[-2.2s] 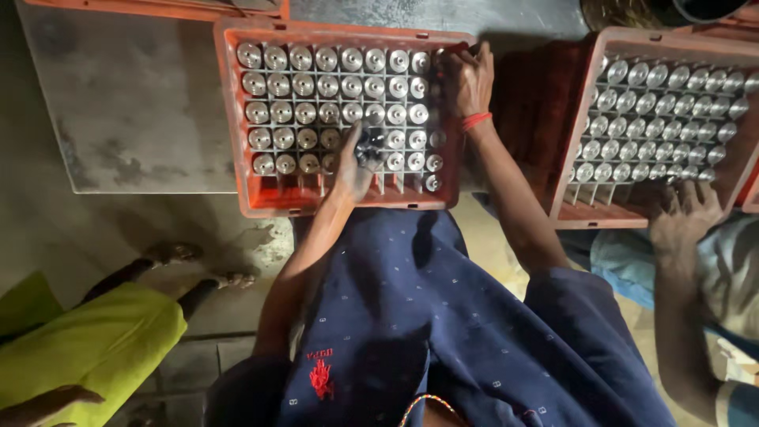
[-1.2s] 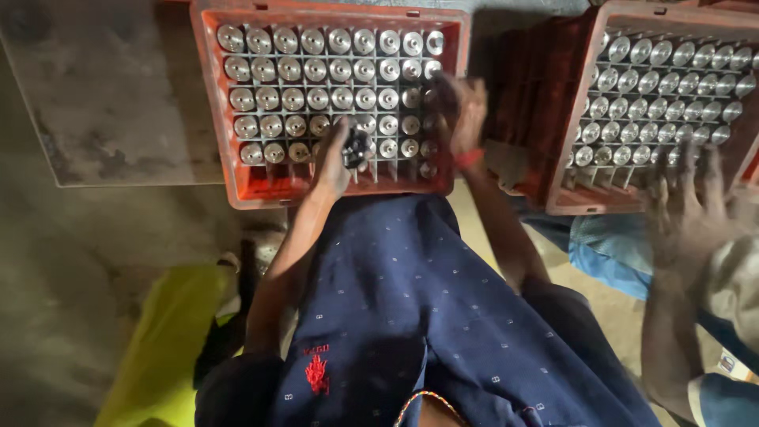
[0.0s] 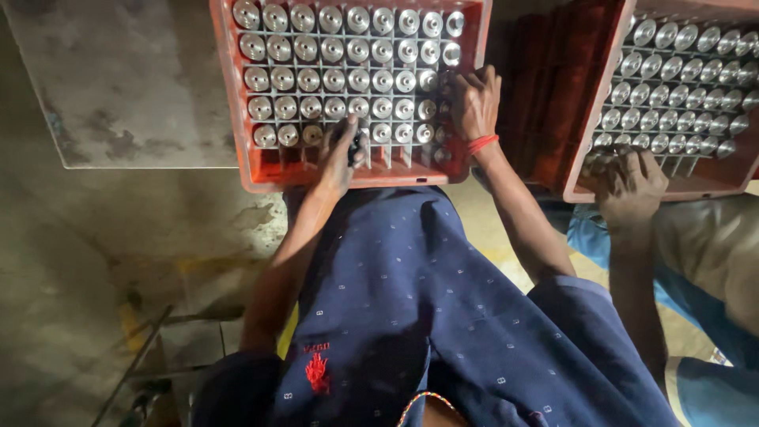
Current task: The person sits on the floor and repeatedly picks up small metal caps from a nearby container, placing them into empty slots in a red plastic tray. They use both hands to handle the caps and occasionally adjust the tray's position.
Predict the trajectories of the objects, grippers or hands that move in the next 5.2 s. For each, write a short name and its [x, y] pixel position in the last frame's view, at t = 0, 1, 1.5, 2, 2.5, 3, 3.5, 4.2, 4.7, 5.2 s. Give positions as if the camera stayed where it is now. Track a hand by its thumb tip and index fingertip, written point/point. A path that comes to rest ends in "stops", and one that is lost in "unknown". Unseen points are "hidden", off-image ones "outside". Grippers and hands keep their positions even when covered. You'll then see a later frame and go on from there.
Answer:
handful of small black caps: [355, 145] [364, 146] [381, 153] [371, 153] [382, 154] [368, 157] [379, 154] [361, 150] [388, 161] [362, 150]
left hand: [352, 120]/[358, 130] [358, 122]/[370, 127] [390, 136]/[399, 124] [370, 132]/[374, 136] [398, 143]/[402, 131] [364, 129]/[369, 135] [381, 131]/[388, 137] [355, 126]/[361, 133] [394, 144]/[398, 134] [369, 132]/[369, 127]
right hand: [451, 89]/[452, 79] [456, 122]/[452, 103] [431, 131]/[439, 116] [452, 150]/[446, 133] [433, 157]/[442, 127] [452, 171]/[443, 156] [438, 166]/[438, 148] [417, 145]/[421, 128] [405, 151]/[402, 142] [424, 128]/[418, 108]

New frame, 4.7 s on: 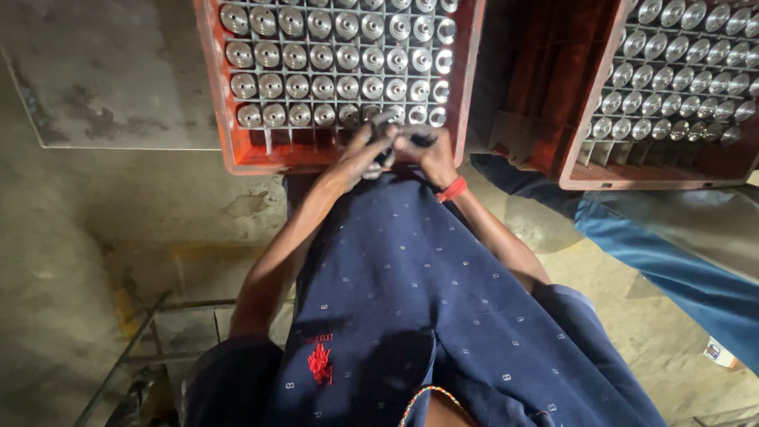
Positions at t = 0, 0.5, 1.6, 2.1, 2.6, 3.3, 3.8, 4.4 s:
handful of small black caps: [382, 148] [356, 137] [356, 122] [377, 124] [357, 117] [358, 115] [356, 114] [372, 106]
left hand: [388, 130]/[392, 120] [363, 118]/[363, 113] [355, 93]/[363, 99] [383, 102]/[379, 95] [354, 91]/[356, 90] [357, 90]/[370, 93] [358, 91]/[359, 83] [377, 105]/[373, 92]
right hand: [399, 138]/[397, 129] [419, 114]/[414, 93] [429, 65]/[416, 49] [387, 126]/[389, 110] [436, 43]/[439, 30] [423, 55]/[433, 31] [443, 13]/[444, 0] [396, 95]/[401, 69]

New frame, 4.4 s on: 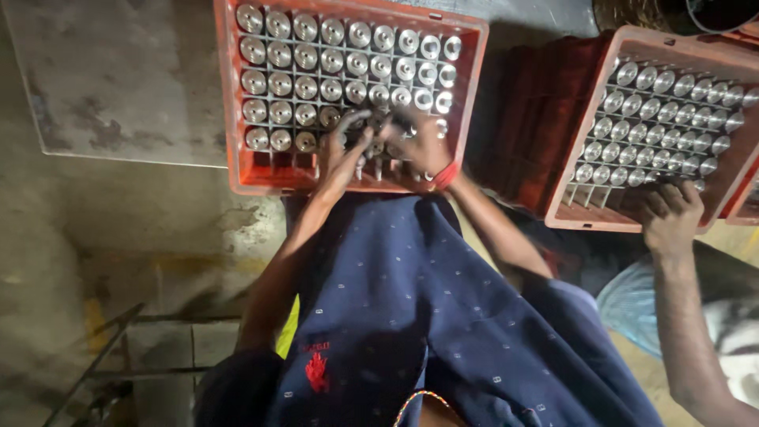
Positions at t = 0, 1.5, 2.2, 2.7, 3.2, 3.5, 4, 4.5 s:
handful of small black caps: hidden hidden hidden hidden hidden [378, 131] [342, 134] [331, 135]
left hand: [370, 133]/[367, 121] [208, 61]/[201, 69] [203, 70]/[207, 88] [199, 73]/[198, 98] [211, 69]/[195, 74] [280, 118]/[281, 111] [335, 119]/[351, 112] [323, 110]/[338, 115]
right hand: [388, 126]/[394, 102] outside outside unknown

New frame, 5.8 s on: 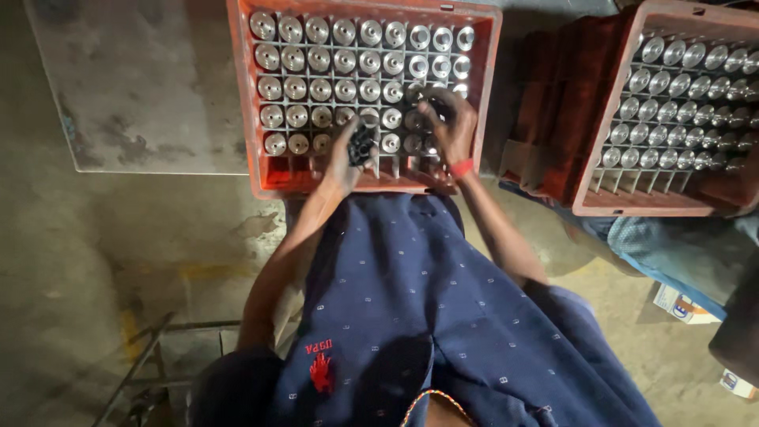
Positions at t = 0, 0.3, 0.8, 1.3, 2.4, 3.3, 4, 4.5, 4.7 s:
handful of small black caps: [361, 145] [355, 143] [376, 155] [356, 161] [360, 164] [349, 160] [349, 160] [360, 160] [343, 156]
left hand: [358, 121]/[371, 126] [359, 122]/[361, 123] [384, 142]/[385, 126] [356, 138]/[366, 141] [364, 143]/[370, 147] [357, 140]/[366, 140] [349, 140]/[348, 133] [361, 141]/[365, 134] [333, 131]/[349, 134]
right hand: [416, 112]/[420, 102] [421, 99]/[416, 89] [408, 144]/[402, 137] [416, 129]/[414, 118] [407, 161]/[412, 144] [399, 158]/[395, 136] [404, 133]/[396, 118] [387, 147]/[388, 139] [405, 109]/[407, 99]

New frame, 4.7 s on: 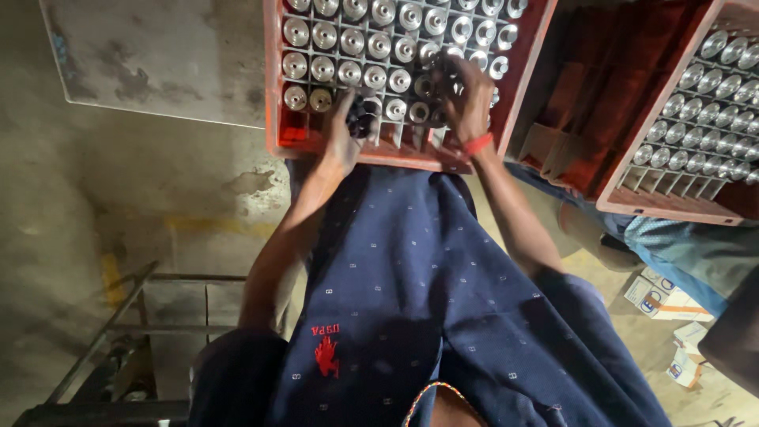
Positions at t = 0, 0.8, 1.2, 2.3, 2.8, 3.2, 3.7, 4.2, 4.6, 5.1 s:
handful of small black caps: [361, 119] [383, 113] [366, 121] [364, 124] [371, 120] [374, 144] [355, 140] [356, 140] [375, 138] [359, 136]
left hand: [353, 90]/[370, 96] [390, 98]/[392, 81] [366, 95]/[379, 98] [361, 97]/[372, 102] [366, 95]/[372, 91] [373, 114]/[368, 98] [347, 115]/[358, 123] [350, 113]/[361, 120] [372, 115]/[387, 119] [358, 113]/[360, 108]
right hand: [432, 76]/[435, 65] [405, 97]/[404, 85] [438, 17]/[435, 6] outside [400, 101]/[404, 85] [379, 153]/[381, 135] [412, 119]/[412, 106] [394, 127]/[399, 109] [399, 119]/[397, 114] [410, 89]/[405, 76]

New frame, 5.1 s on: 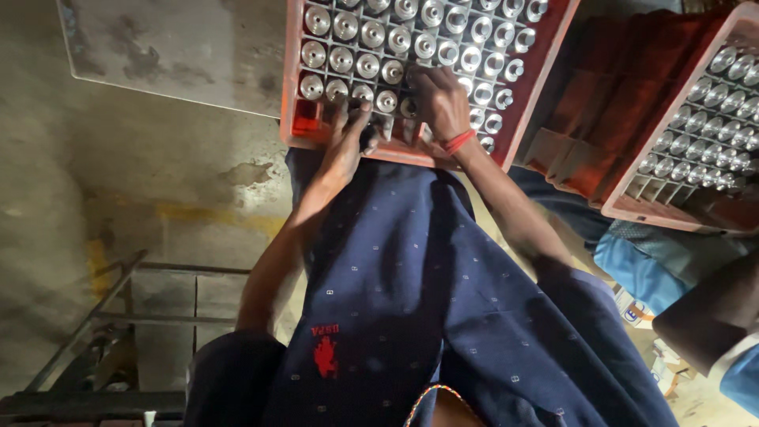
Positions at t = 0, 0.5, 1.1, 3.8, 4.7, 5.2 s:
left hand: [368, 109]/[369, 104] [384, 115]/[383, 105] [361, 106]/[368, 108] [268, 20]/[250, 41] [241, 29]/[232, 56] [244, 27]/[228, 50]
right hand: [420, 88]/[415, 75] [400, 123]/[403, 104] [426, 53]/[420, 39] outside outside outside

